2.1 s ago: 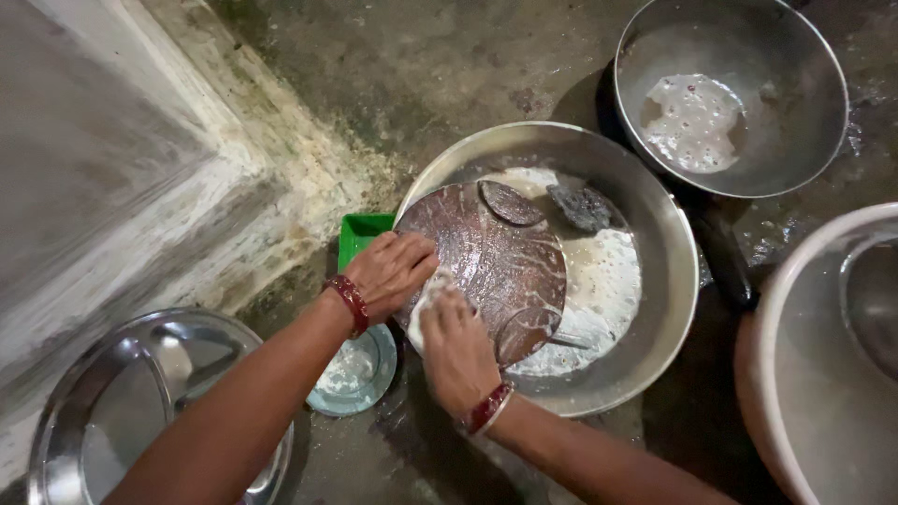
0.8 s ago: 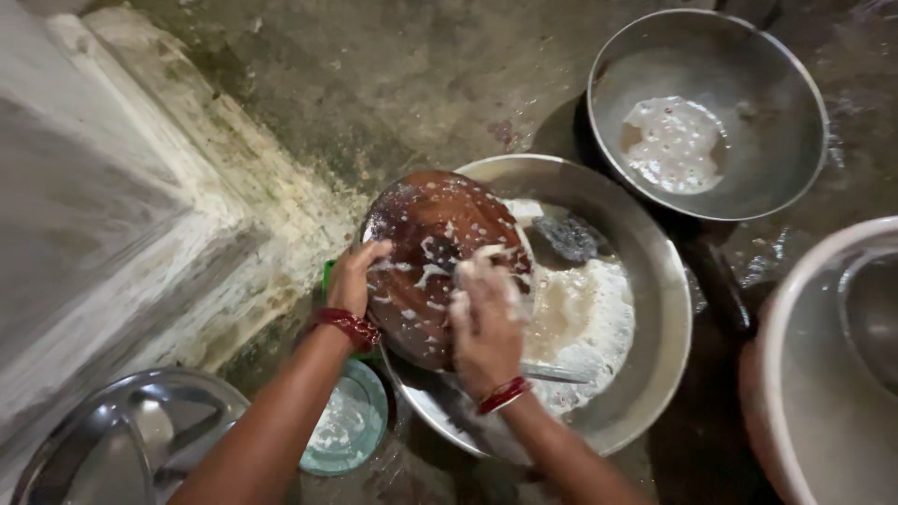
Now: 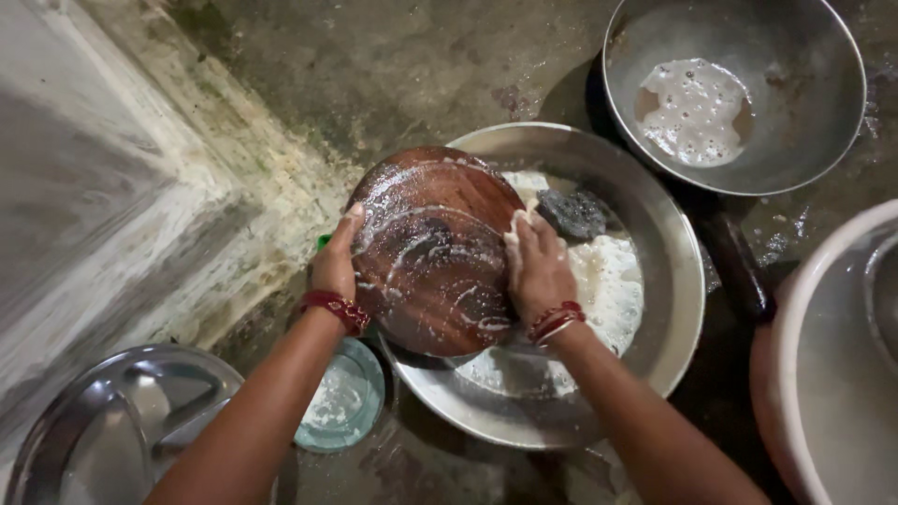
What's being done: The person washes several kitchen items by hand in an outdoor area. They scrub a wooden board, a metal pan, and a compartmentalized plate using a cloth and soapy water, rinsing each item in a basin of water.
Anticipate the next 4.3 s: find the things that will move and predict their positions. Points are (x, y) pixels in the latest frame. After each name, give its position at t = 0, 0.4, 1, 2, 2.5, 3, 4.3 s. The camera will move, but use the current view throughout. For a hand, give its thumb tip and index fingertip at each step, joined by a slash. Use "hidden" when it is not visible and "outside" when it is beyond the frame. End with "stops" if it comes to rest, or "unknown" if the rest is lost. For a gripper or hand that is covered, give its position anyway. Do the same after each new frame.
round wooden board: (436, 251) (436, 251) (441, 256) (439, 249) (442, 249) (441, 256) (455, 250)
whitish washing cloth: (522, 227) (580, 289) stops
steel spoon: (530, 352) (587, 280) (619, 290) (440, 287) (423, 270) (443, 277) (489, 287)
left hand: (352, 208)/(367, 213) (347, 210)/(363, 211) (352, 216)/(362, 226) (348, 211)/(356, 213) (370, 222)/(364, 230) (380, 214)/(372, 224) (392, 209)/(374, 229)
right hand: (513, 247)/(518, 219) (557, 294)/(562, 285) (645, 275)/(645, 276) (510, 293)/(483, 270) (490, 286)/(477, 260) (501, 290)/(488, 254) (524, 307)/(511, 277)

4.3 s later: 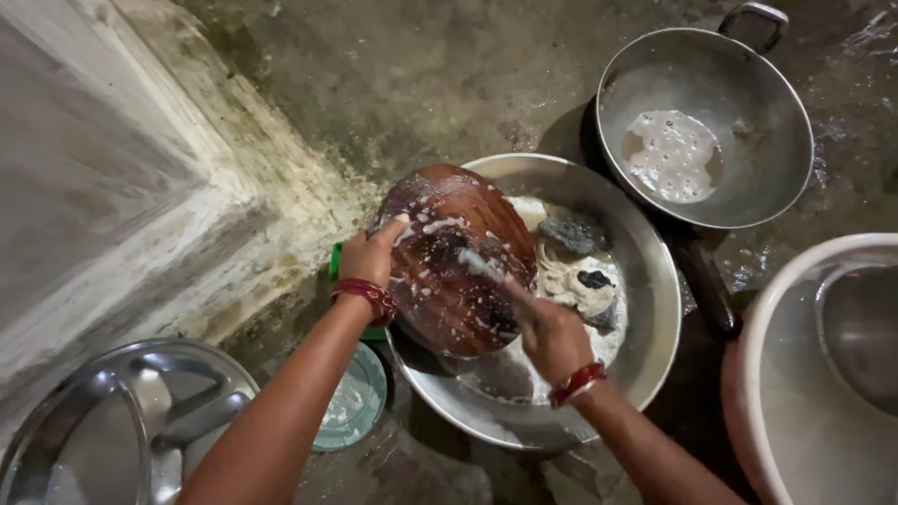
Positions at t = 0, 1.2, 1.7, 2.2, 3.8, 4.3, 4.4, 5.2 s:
round wooden board: (455, 260) (455, 261) (454, 264) (459, 266) (465, 266) (459, 265) (457, 265) (835, 381)
whitish washing cloth: (578, 286) (578, 286) (578, 286) (578, 286) (469, 238) (470, 200) (515, 220) (561, 307)
steel spoon: (487, 271) (482, 236) (508, 197) hidden hidden hidden hidden hidden
left hand: (403, 219)/(383, 239) (404, 222)/(393, 242) (400, 222)/(390, 243) (407, 222)/(390, 240) (403, 221)/(394, 242) (397, 217)/(392, 230) (401, 223)/(394, 236) (757, 389)/(797, 334)
right hand: (514, 312)/(504, 285) (516, 266)/(505, 238) (534, 244)/(531, 204) (529, 267)/(511, 228) (476, 254)/(479, 235) (471, 215)/(471, 194) (511, 237)/(514, 214) (864, 363)/(822, 334)

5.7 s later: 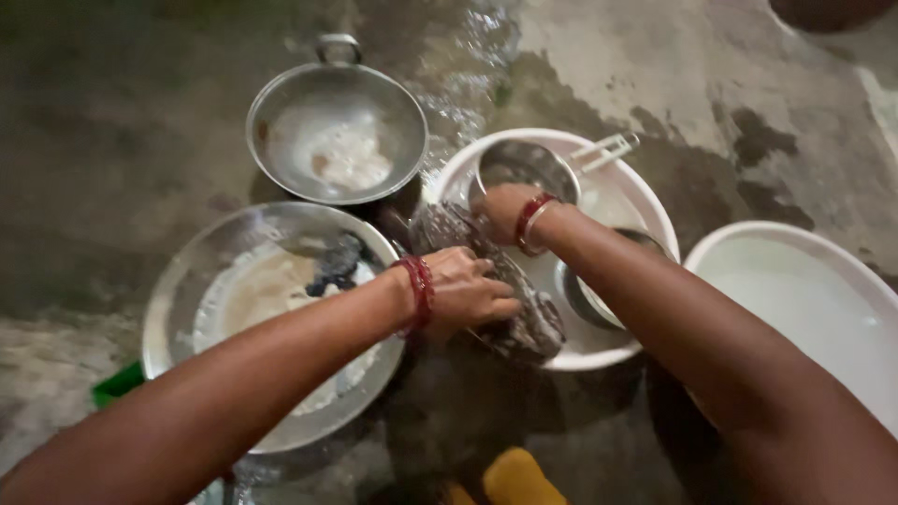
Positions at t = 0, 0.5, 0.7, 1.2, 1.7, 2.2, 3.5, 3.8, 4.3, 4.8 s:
round wooden board: (488, 285) (504, 293) (511, 295) (520, 291) (538, 299) (516, 276) stops
wide steel basin: (275, 325) (275, 325) (275, 325) (275, 325) (275, 325) (275, 325) (220, 350) (185, 359) stops
steel wok with loop handles: (337, 133) (337, 133) (337, 133) (337, 133) (337, 133) (337, 133) (337, 133) (337, 133) (345, 135) (376, 78)
left hand: (469, 317)/(506, 306) (472, 308)/(508, 301) (475, 310)/(502, 301) (487, 295)/(509, 293) (495, 302)/(500, 304) (276, 293)/(291, 280) (41, 419)/(47, 410) (120, 326)/(128, 321) (179, 278)/(193, 270) (211, 264)/(225, 254)
right hand: (489, 230)/(480, 220) (477, 222)/(470, 218) (470, 220)/(473, 219) (476, 237)/(478, 234) (487, 250)/(489, 243) (441, 251)/(436, 244) (311, 323)/(317, 302) (282, 224)/(295, 193) (335, 205)/(341, 206) (369, 55)/(377, 49)

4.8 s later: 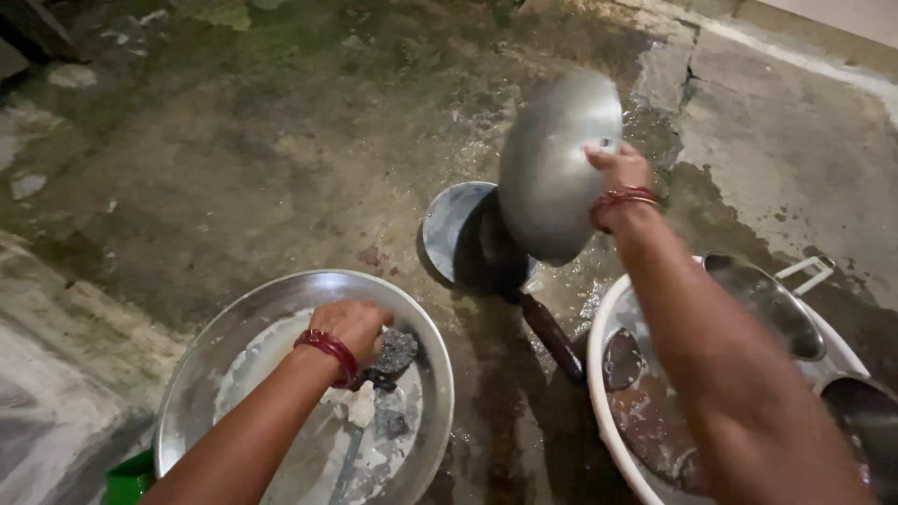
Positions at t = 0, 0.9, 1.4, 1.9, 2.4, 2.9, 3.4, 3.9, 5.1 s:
steel wok with loop handles: (561, 166) (400, 208) stops
flat black griddle pan with handle: (480, 238) (480, 238) (480, 238) (495, 268) (504, 327) (493, 347) (487, 356) (278, 482) (285, 481)
left hand: (374, 337)/(385, 325) (359, 318)/(359, 274) (374, 337)/(376, 294) (446, 356)/(434, 342) (458, 380)/(445, 392) (441, 411)/(429, 414) (409, 417)/(400, 417) outside/(168, 468) outside/(158, 456)
right hand: (582, 151)/(587, 145) (385, 268)/(374, 265) (452, 293)/(489, 253) (436, 320)/(437, 338) (431, 314)/(432, 337) (420, 346)/(424, 361) (448, 320)/(447, 340) (459, 314)/(465, 301) (485, 381)/(480, 362)

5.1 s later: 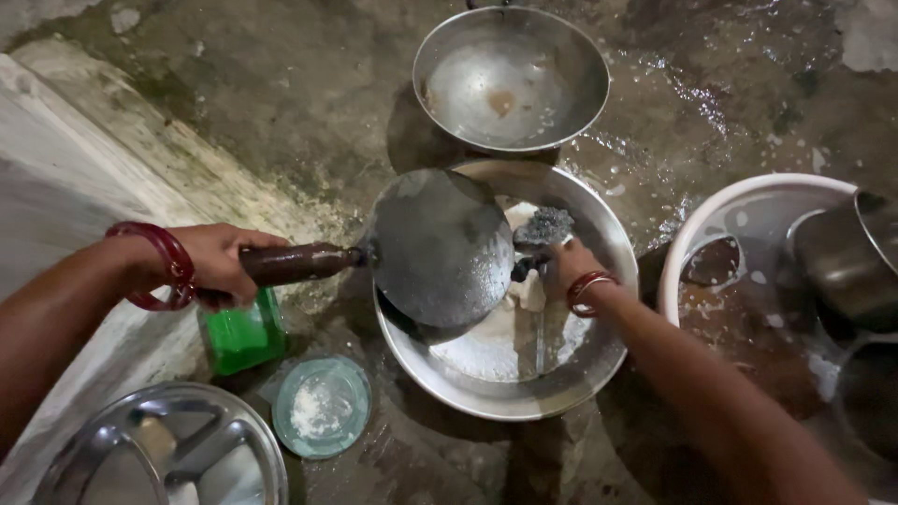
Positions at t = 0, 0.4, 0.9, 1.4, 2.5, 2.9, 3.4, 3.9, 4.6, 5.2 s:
whitish washing cloth: (528, 290) (528, 290) (528, 290) (528, 290) (528, 290) (528, 290) (551, 324) (524, 330) (458, 266) (452, 227)
flat black griddle pan with handle: (441, 248) (440, 254) (469, 273) (479, 262) (481, 267) (486, 267) (487, 267) (482, 275) (477, 272) (477, 266)
grey steel wool scrubber: (544, 227) (544, 227) (544, 227) (560, 212) (528, 246) (508, 242) (508, 242) (508, 242) hidden hidden
left hand: (250, 302)/(287, 252) (260, 299)/(290, 258) (288, 307)/(302, 277) (373, 279)/(388, 250) (405, 283)/(421, 264) (401, 285)/(415, 266) (400, 289)/(417, 268) (406, 285)/(425, 264) (373, 279)/(384, 264) (385, 295)/(372, 261)
right hand: (557, 266)/(555, 248) (558, 256)/(559, 247) (540, 296)/(532, 265) (570, 228)/(570, 215) (547, 249)/(536, 221) (557, 231)/(550, 217) (576, 325)/(575, 301) (566, 271)/(580, 258) (512, 214)/(522, 193) (503, 243)/(496, 218)

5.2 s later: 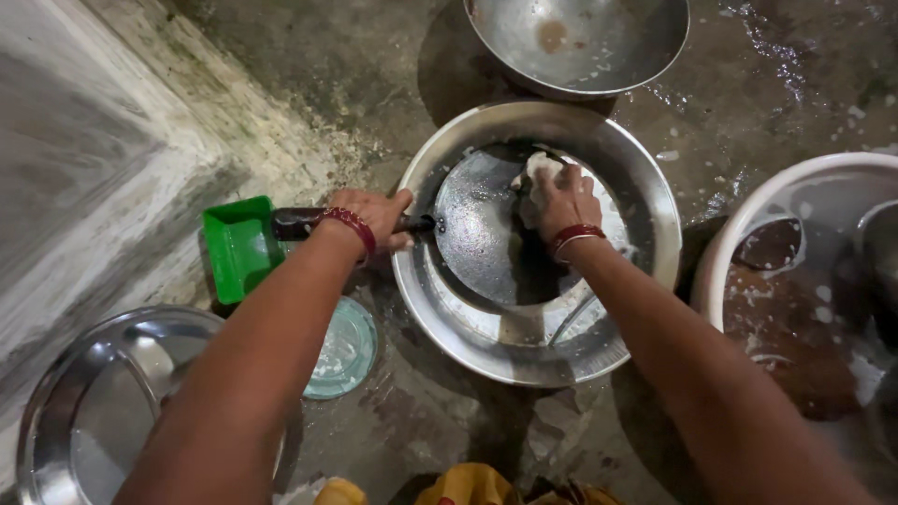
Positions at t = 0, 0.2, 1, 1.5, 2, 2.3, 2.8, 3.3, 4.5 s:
whitish washing cloth: (543, 174) (518, 190) (491, 207) (534, 205) (553, 194) (467, 193) (484, 207) (582, 155) (579, 212)
flat black griddle pan with handle: (512, 224) (516, 223) (519, 217) (517, 218) (513, 215) (527, 211) (544, 221) (531, 226) (542, 224)
left hand: (408, 244)/(397, 205) (405, 241)/(402, 202) (405, 241)/(414, 210) (437, 237)/(424, 212) (429, 225)/(433, 203) (437, 226)/(435, 202) (444, 210)/(450, 204) (462, 229)/(444, 213) (443, 222)/(459, 197)
right hand: (542, 202)/(537, 173) (509, 232)/(506, 204) (490, 257)/(486, 224) (519, 256)/(519, 224) (542, 217)/(550, 197) (474, 232)/(472, 205) (491, 243)/(494, 215) (565, 182)/(577, 166) (572, 238)/(573, 223)

